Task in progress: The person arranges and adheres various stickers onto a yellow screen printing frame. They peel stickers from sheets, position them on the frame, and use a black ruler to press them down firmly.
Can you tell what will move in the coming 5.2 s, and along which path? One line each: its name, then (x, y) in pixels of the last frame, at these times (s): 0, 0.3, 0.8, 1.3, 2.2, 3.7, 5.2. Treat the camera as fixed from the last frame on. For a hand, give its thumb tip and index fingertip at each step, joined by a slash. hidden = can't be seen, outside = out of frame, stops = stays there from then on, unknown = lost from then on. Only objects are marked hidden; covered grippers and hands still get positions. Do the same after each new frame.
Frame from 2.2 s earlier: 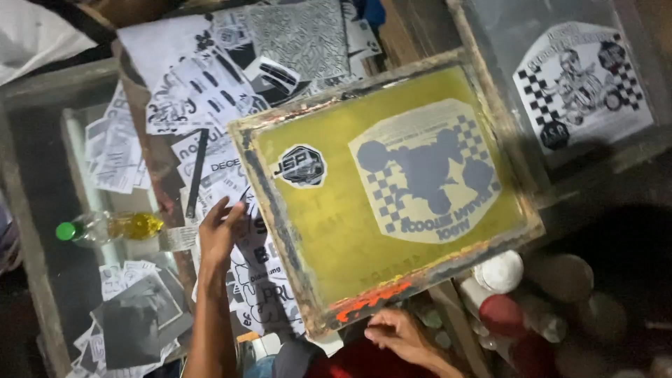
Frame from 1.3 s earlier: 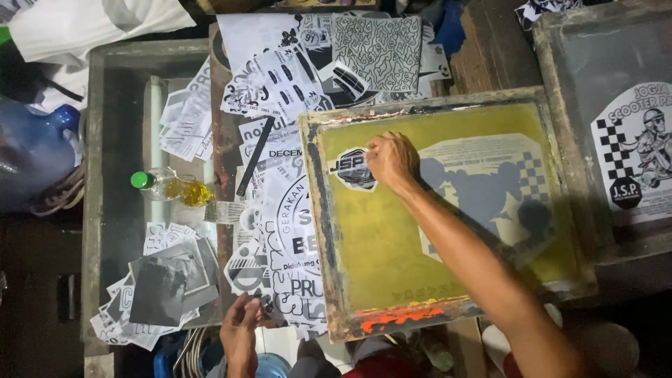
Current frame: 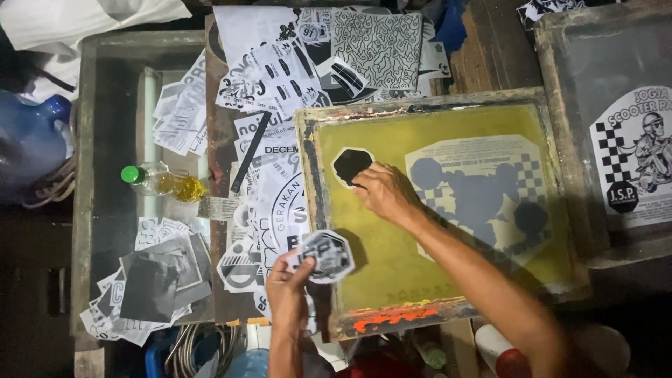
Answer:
hexagonal scooter logo sticker: (327, 256) (300, 229) (348, 199) stops
solid black hexagonal sticker: (353, 166) (352, 166) (400, 167) (369, 262) (369, 261) (368, 267) (368, 267)
small JSP lettering sticker: (311, 255) (281, 226) (331, 197) (336, 190) (336, 190) (336, 190) (326, 186)
left hand: (312, 264)/(303, 254) (283, 236)/(270, 227) (346, 202)/(327, 189) (346, 262)/(346, 252) (348, 265)/(352, 253) (351, 282)/(350, 268) (314, 282)/(299, 262)
right hand: (354, 190)/(354, 182) (351, 190)/(356, 187) (420, 163)/(412, 161) (373, 245)/(369, 238) (387, 276)/(389, 265) (391, 279)/(394, 273) (322, 191)/(319, 177)

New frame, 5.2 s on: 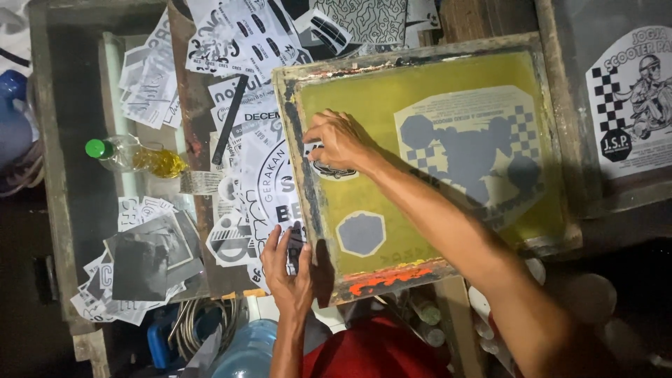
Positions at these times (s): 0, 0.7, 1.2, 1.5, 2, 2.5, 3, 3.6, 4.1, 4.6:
small JSP lettering sticker: (313, 150) (376, 238) (410, 237) stops
left hand: (306, 249)/(289, 230) (367, 237)/(359, 218) (395, 253)/(371, 238) (413, 274)/(394, 240) (399, 268)/(393, 239) (425, 259)/(401, 223) (415, 268)/(394, 233) (413, 270)/(397, 235) (413, 271)/(395, 236) (348, 246)/(343, 225)
right hand: (309, 156)/(305, 142) (395, 251)/(393, 250) (429, 243)/(436, 234) (427, 239)/(434, 234) (398, 254)/(400, 225) (423, 254)/(426, 225) (427, 257)/(436, 226) (424, 260)/(428, 231) (423, 260)/(427, 232) (382, 268)/(383, 240)

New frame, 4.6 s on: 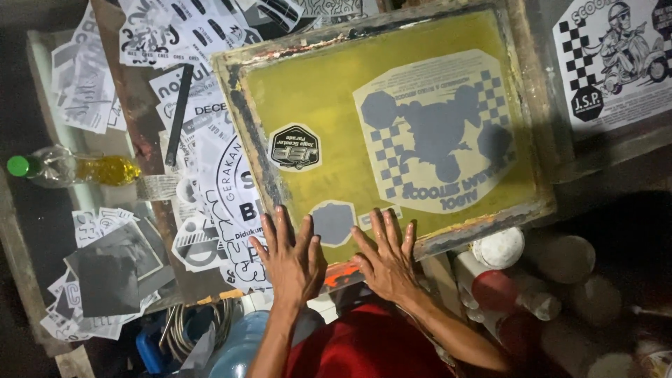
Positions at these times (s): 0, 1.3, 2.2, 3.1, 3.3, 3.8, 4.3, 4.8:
hexagonal scooter logo sticker: (294, 147) (294, 147) (294, 147) (294, 147) (294, 147) (292, 146) (291, 145) (346, 175)
left hand: (316, 238)/(309, 217) (363, 247)/(360, 220) (366, 247)/(364, 220) (374, 250)/(337, 212) (318, 236)/(291, 209) (288, 248)/(258, 227) (280, 200)/(253, 182) (320, 177)/(318, 171)
right hand: (353, 257)/(351, 228) (369, 247)/(368, 216) (388, 238)/(389, 208) (390, 240)/(399, 206) (347, 212)/(344, 199) (314, 167)/(304, 169) (305, 162)/(306, 168) (350, 153)/(347, 154)

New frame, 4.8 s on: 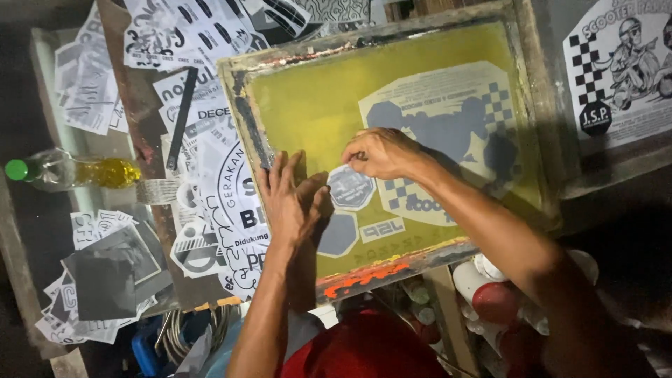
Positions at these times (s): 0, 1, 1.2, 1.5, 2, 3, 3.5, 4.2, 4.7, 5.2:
black ruler: (183, 119) (183, 119) (183, 119) (183, 119) (183, 119) (183, 119) (183, 119) (188, 115) (174, 162) (362, 195)
left hand: (324, 188)/(323, 181) (330, 191)/(330, 184) (330, 191)/(329, 182) (330, 191)/(330, 182) (329, 192)/(330, 182) (320, 240)/(318, 227) (319, 241)/(319, 228) (178, 160)/(168, 157) (180, 183)/(174, 171) (346, 266)/(350, 253)
right hand: (356, 165)/(352, 165) (410, 146)/(408, 145) (388, 172)/(387, 173) (372, 185)/(372, 184) (372, 187)/(373, 184) (358, 232)/(359, 229) (359, 234)/(361, 231) (413, 280)/(417, 265) (364, 262)/(368, 247) (356, 234)/(362, 220)

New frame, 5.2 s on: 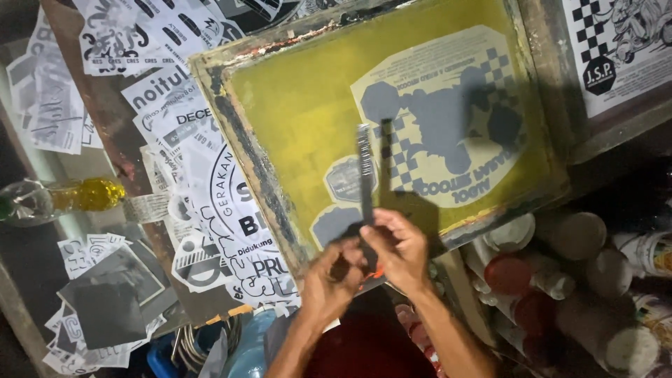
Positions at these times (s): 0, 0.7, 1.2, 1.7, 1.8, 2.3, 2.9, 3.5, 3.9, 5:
black ruler: (366, 191) (435, 179) (391, 170) (370, 176) (367, 176) (352, 184) (333, 194) (297, 220) (379, 223) (177, 205)
left hand: (357, 265)/(359, 251) (345, 191)/(340, 174) (341, 204)/(334, 183) (341, 205)/(334, 185) (341, 205)/(334, 185) (340, 205)/(333, 185) (300, 216)/(300, 199) (288, 255)/(283, 241) (308, 254)/(298, 238) (297, 294)/(292, 277)
right hand: (364, 232)/(368, 215) (421, 215)/(438, 193) (390, 195)/(392, 186) (376, 204)/(375, 194) (373, 204)/(371, 195) (357, 213)/(357, 204) (337, 230)/(338, 219) (316, 261)/(311, 243) (407, 222)/(400, 220) (325, 268)/(326, 250)

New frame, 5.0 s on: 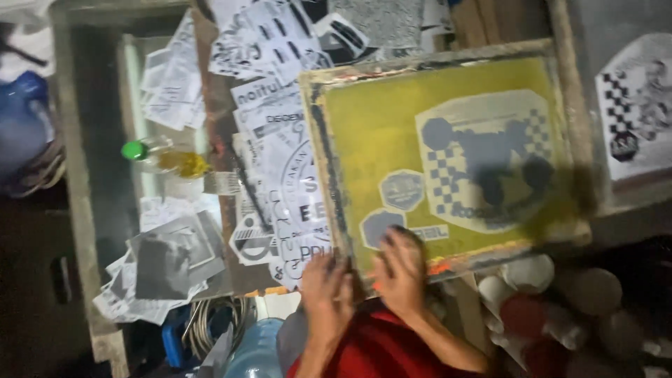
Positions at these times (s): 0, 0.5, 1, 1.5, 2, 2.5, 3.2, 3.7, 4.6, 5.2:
white sheet with small logos: (278, 40) (278, 40) (278, 40) (278, 40) (285, 38) (280, 35) (234, 27) (201, 53) (388, 120) (388, 122)
left hand: (346, 277)/(345, 260) (422, 266)/(418, 240) (420, 267)/(414, 236) (301, 188)/(289, 171) (287, 105)/(280, 105) (282, 55)/(272, 65) (260, 50)/(254, 33) (197, 69)/(179, 42) (376, 139)/(358, 117) (366, 134)/(359, 121)
right hand: (377, 255)/(379, 242) (440, 259)/(443, 236) (443, 261)/(452, 235) (399, 173)/(410, 150) (307, 59)/(316, 44) (305, 53)/(317, 43) (260, 39)/(260, 15) (272, 25)/(285, 13) (408, 131)/(407, 116) (415, 132)/(414, 114)

